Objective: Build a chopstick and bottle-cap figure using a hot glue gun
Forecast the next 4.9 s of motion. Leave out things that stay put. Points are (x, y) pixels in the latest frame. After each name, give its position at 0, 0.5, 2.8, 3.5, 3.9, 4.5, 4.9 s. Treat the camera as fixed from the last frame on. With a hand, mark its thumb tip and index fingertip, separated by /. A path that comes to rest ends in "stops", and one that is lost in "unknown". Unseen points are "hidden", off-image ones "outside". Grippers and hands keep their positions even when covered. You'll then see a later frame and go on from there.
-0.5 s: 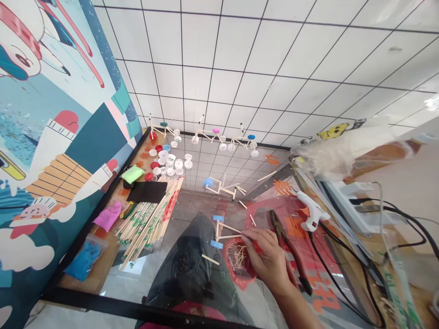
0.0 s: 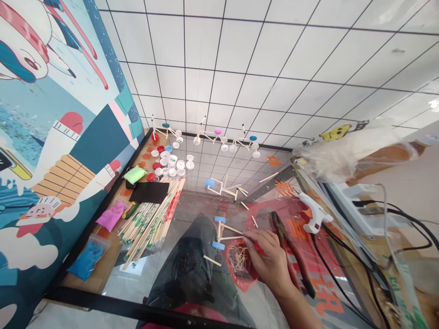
right hand: (248, 238)/(242, 235) (248, 237)/(244, 235) (240, 244)/(234, 236) (237, 241)/(230, 234) (236, 241)/(231, 236) (233, 229)/(231, 226) (235, 227)/(229, 227)

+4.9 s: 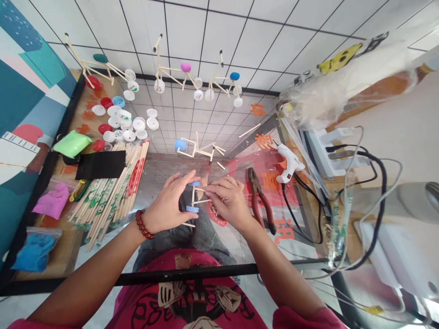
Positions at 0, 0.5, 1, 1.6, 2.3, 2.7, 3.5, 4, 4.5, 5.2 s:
right hand: (208, 191)/(202, 191) (209, 191)/(203, 191) (209, 191)/(203, 191) (207, 202)/(202, 203) (207, 200)/(202, 204) (206, 204)/(203, 200) (222, 201)/(219, 195) (258, 195)/(256, 189) (308, 169)/(315, 168) (289, 169)/(292, 178)

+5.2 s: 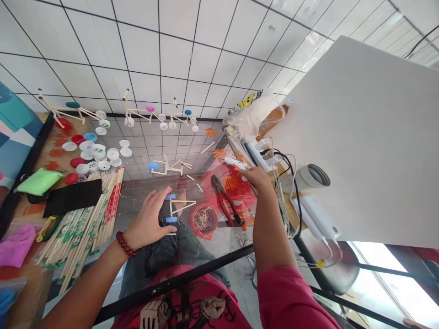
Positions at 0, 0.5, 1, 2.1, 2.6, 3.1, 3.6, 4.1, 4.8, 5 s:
white hot glue gun: (238, 164) (257, 162) hidden (196, 216) (196, 218) (197, 219) (199, 212) (194, 206) (191, 208) (191, 210)
left hand: (174, 225)/(171, 189) (175, 223)/(169, 187) (174, 224)/(170, 187) (176, 227)/(171, 186) (176, 227)/(172, 187) (175, 227)/(172, 187) (175, 226)/(161, 182) stops
right hand: (240, 172)/(244, 178) (249, 173)/(268, 162) unknown

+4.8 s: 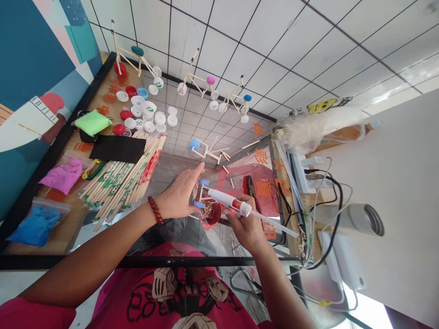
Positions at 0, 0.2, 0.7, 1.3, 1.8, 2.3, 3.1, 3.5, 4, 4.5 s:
white hot glue gun: (229, 201) (229, 203) (238, 205) (238, 203) (223, 213) (224, 210) (278, 180) (301, 167) (280, 168) (282, 172)
left hand: (200, 210)/(206, 162) (200, 210)/(206, 163) (199, 209)/(206, 162) (200, 209)/(206, 162) (199, 209)/(205, 161) (200, 208)/(203, 161) (203, 208)/(199, 159) (193, 181)/(196, 159) (192, 179)/(191, 157) (182, 174)/(180, 173)
right hand: (225, 208)/(231, 202) (225, 211)/(230, 203) (232, 212)/(238, 200) (231, 210)/(239, 195) (227, 220)/(223, 206) (225, 216)/(230, 197) unknown

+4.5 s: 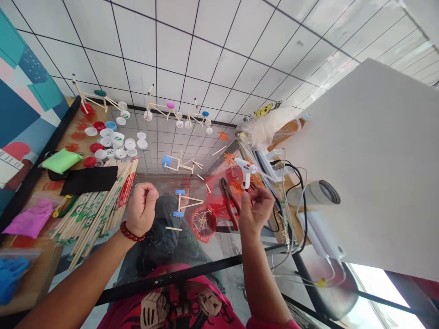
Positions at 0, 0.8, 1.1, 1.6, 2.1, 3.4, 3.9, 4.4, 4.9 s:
left hand: (154, 191)/(153, 191) (158, 189)/(158, 181) (159, 188)/(158, 180) (163, 189)/(153, 174) (161, 189)/(152, 173) (167, 192)/(162, 183) (168, 198)/(172, 193) (165, 193)/(166, 192) (160, 188)/(159, 178)
right hand: (243, 193)/(254, 187) (206, 203)/(206, 201) (206, 202)/(205, 204) (210, 193)/(210, 195) (218, 187)/(217, 188) (216, 191)/(216, 191) (216, 191)/(215, 192) (215, 192)/(213, 193) (206, 205)/(200, 200)

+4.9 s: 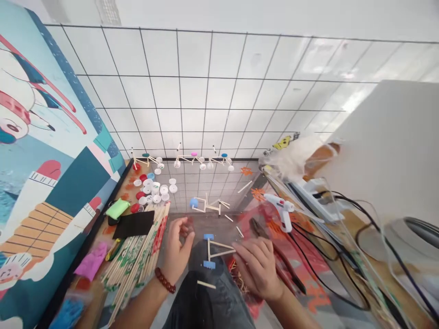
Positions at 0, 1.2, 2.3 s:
left hand: (191, 231)/(189, 221) (191, 234)/(190, 220) (195, 233)/(197, 233)
right hand: (240, 253)/(232, 246) (243, 251)/(244, 236) (243, 243)/(241, 230)

